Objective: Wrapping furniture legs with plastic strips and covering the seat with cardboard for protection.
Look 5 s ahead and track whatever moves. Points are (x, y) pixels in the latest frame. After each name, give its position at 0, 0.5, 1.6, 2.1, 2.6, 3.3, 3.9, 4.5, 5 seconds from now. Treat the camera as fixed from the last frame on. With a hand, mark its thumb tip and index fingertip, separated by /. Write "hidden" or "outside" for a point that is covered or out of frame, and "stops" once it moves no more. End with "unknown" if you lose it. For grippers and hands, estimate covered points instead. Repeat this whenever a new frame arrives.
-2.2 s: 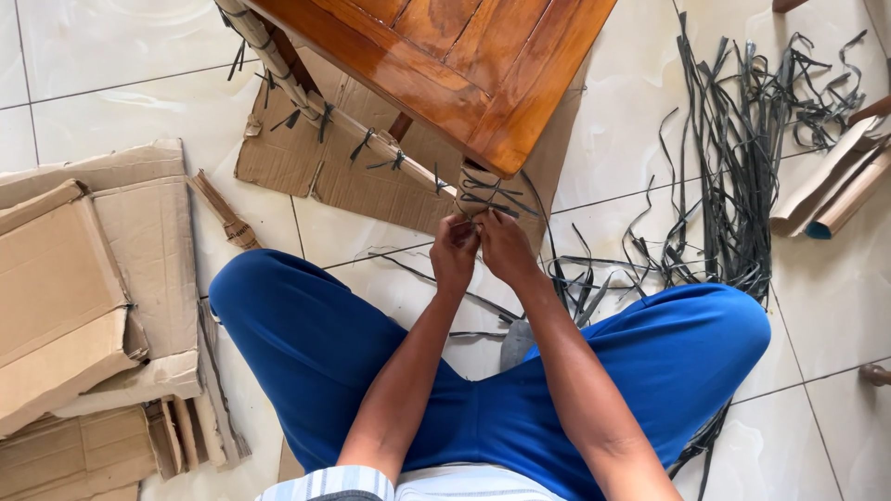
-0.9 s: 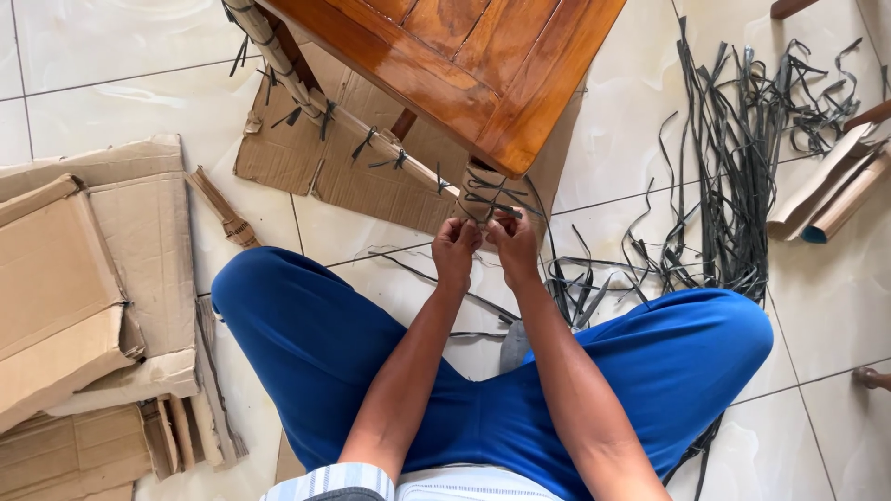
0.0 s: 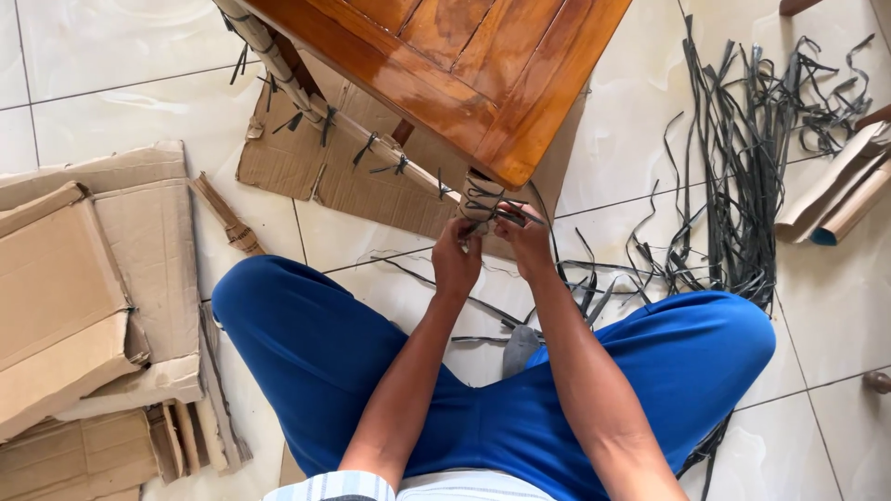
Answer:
dark plastic strip: (599, 267) (599, 267) (599, 267) (599, 267) (599, 267) (615, 274) (555, 271) (523, 265) (511, 269)
left hand: (476, 232)/(471, 227) (481, 226)/(475, 230) (476, 237)/(475, 237) (504, 266)/(508, 267) (536, 294)/(540, 296) (534, 296)/(536, 297) (540, 269)/(541, 272) (530, 273)/(528, 277) (468, 234)/(458, 227)
right hand: (493, 219)/(501, 209) (492, 216)/(492, 218) (510, 216)/(510, 217) (550, 245)/(547, 246) (605, 273)/(607, 275) (624, 274)/(627, 269) (567, 260)/(564, 259) (531, 257)/(526, 253) (536, 223)/(535, 216)

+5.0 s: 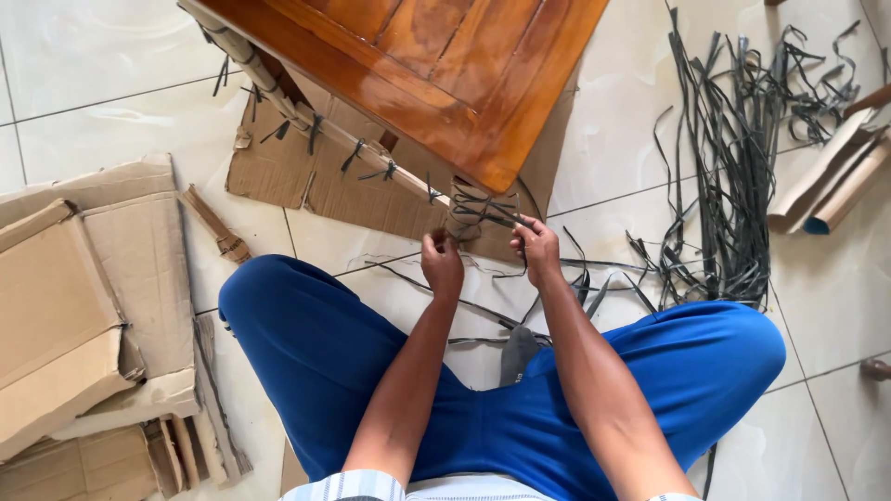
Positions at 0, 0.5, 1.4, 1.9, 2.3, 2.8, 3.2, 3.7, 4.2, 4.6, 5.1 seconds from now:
dark plastic strip: (496, 273) (472, 230) (459, 232) (457, 230) (466, 239) (471, 242) (465, 247) stops
left hand: (450, 240)/(441, 233) (445, 231)/(434, 212) (446, 227)/(442, 220) (442, 230)/(440, 229) (454, 243)/(449, 243) (459, 246)/(455, 242) (470, 253)/(461, 248) (475, 268)/(470, 265) (463, 257)/(463, 251) (465, 262)/(463, 256) (451, 239)/(455, 248)
right hand: (518, 226)/(517, 219) (492, 204)/(501, 194) (489, 201)/(501, 187) (494, 210)/(506, 195) (491, 220)/(492, 222) (484, 242)/(483, 243) (474, 248)/(477, 245) (466, 246)/(467, 246) stops

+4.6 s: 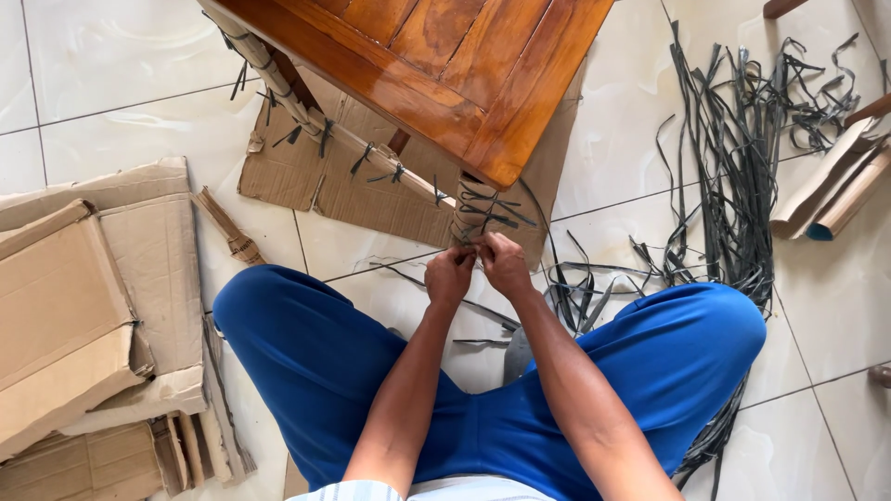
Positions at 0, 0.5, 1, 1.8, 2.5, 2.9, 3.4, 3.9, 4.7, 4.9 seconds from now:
left hand: (472, 259)/(470, 254) (458, 237)/(462, 245) (467, 240)/(467, 242) (466, 252)/(465, 250) (457, 245)/(455, 244) (455, 243)/(456, 242) (463, 252)/(472, 243) (470, 247)/(471, 245) (472, 237)/(469, 240) (473, 238)/(468, 239)
right hand: (476, 247)/(473, 243) (475, 249)/(472, 244) (479, 246)/(476, 242) (482, 251)/(476, 245) (494, 235)/(496, 234) (495, 236)/(497, 233) (486, 239)/(485, 233) (480, 243)/(475, 234) stops

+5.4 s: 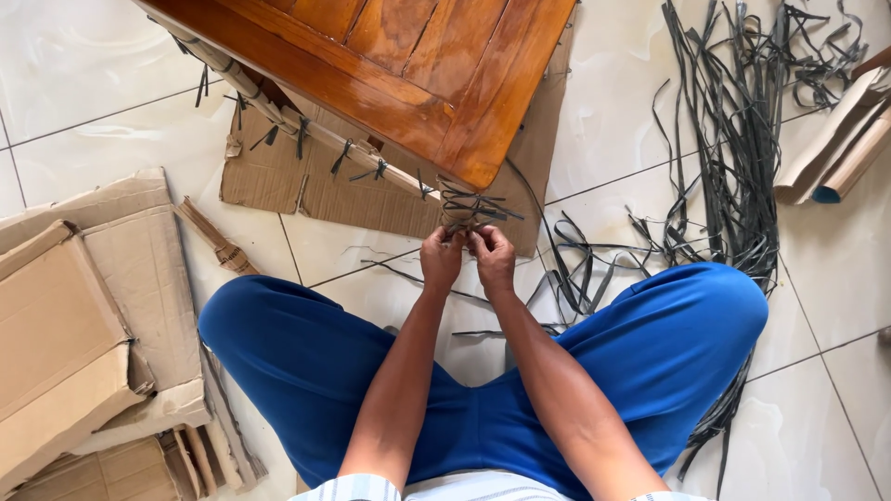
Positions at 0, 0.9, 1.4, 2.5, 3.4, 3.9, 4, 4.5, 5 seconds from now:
dark plastic strip: hidden hidden hidden hidden hidden hidden hidden (603, 245) (585, 257)
left hand: (463, 234)/(462, 235) (461, 234)/(462, 238) (459, 236)/(466, 234) (453, 232)/(454, 230) (477, 234)/(469, 237) (480, 240)/(471, 241) (489, 247)/(479, 248) (521, 277)/(515, 273) (531, 281)/(527, 278)
right hand: (472, 233)/(472, 231) (468, 232)/(466, 227) (471, 226)/(467, 228) (482, 230)/(485, 224) (478, 249)/(475, 243) (515, 259)/(512, 253) (534, 256)/(532, 250) (593, 260)/(595, 251) (591, 258)/(589, 250)

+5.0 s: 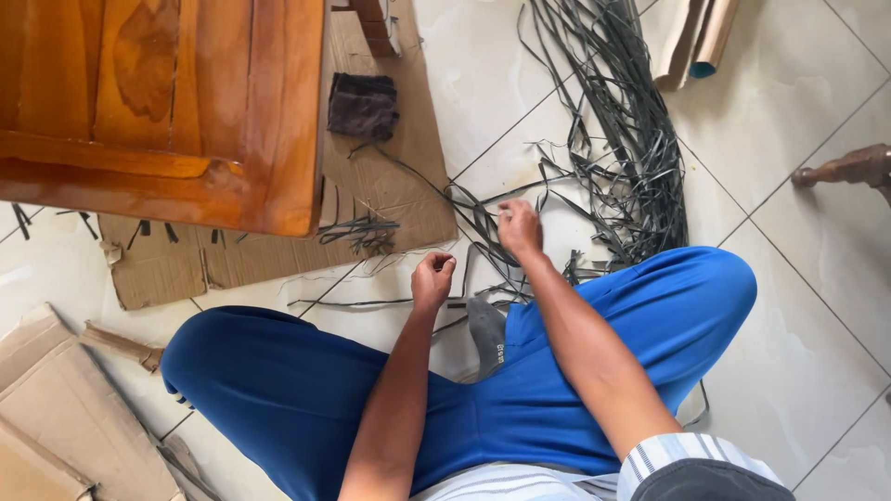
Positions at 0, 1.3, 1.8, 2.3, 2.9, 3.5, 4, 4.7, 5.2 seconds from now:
dark plastic strip: (498, 217) (445, 248) (418, 260) (390, 261) (395, 251) hidden hidden (374, 243) (373, 242)
left hand: (453, 262)/(450, 259) (438, 248)/(435, 246) (416, 249)/(412, 249) (362, 257)/(376, 256) (332, 244)/(331, 242) (325, 234)/(322, 220) (327, 237)/(328, 237) (355, 245)/(355, 246) (354, 249)/(356, 251)
right hand: (504, 215)/(500, 208) (450, 254)/(442, 248) (422, 274)/(421, 256) (406, 266)/(412, 270) (444, 187)/(445, 194) (360, 179)/(360, 177) (371, 183)/(370, 185) (389, 228)/(391, 228) (392, 243)/(395, 246)

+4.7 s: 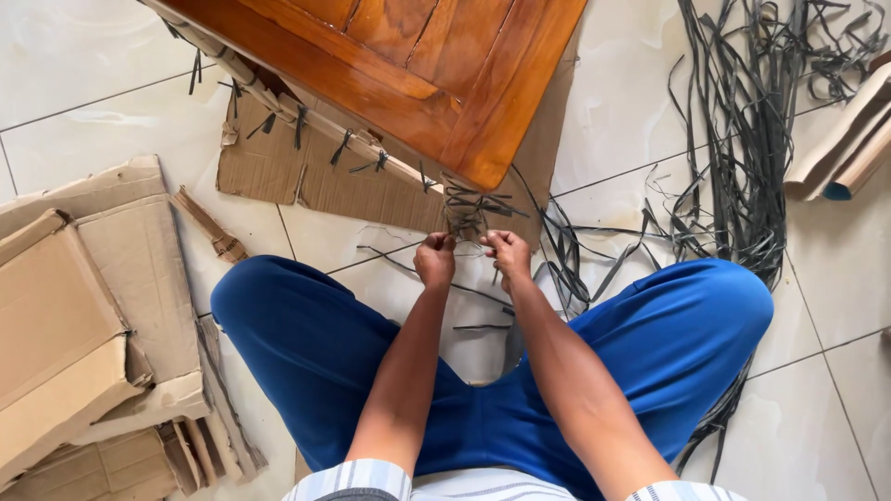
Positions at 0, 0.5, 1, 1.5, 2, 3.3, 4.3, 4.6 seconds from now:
left hand: (452, 236)/(450, 236) (451, 240)/(450, 242) (465, 246)/(462, 245) (473, 248)/(468, 249) (475, 254)/(466, 251) (451, 237)/(455, 239) (460, 257)/(465, 251) (457, 250)/(456, 250)
right hand: (490, 233)/(490, 234) (487, 247)/(487, 251) (476, 259)/(476, 259) (468, 269)/(464, 265) (470, 248)/(471, 246) (460, 254)/(463, 254) (471, 254)/(469, 249) (473, 252)/(469, 246)

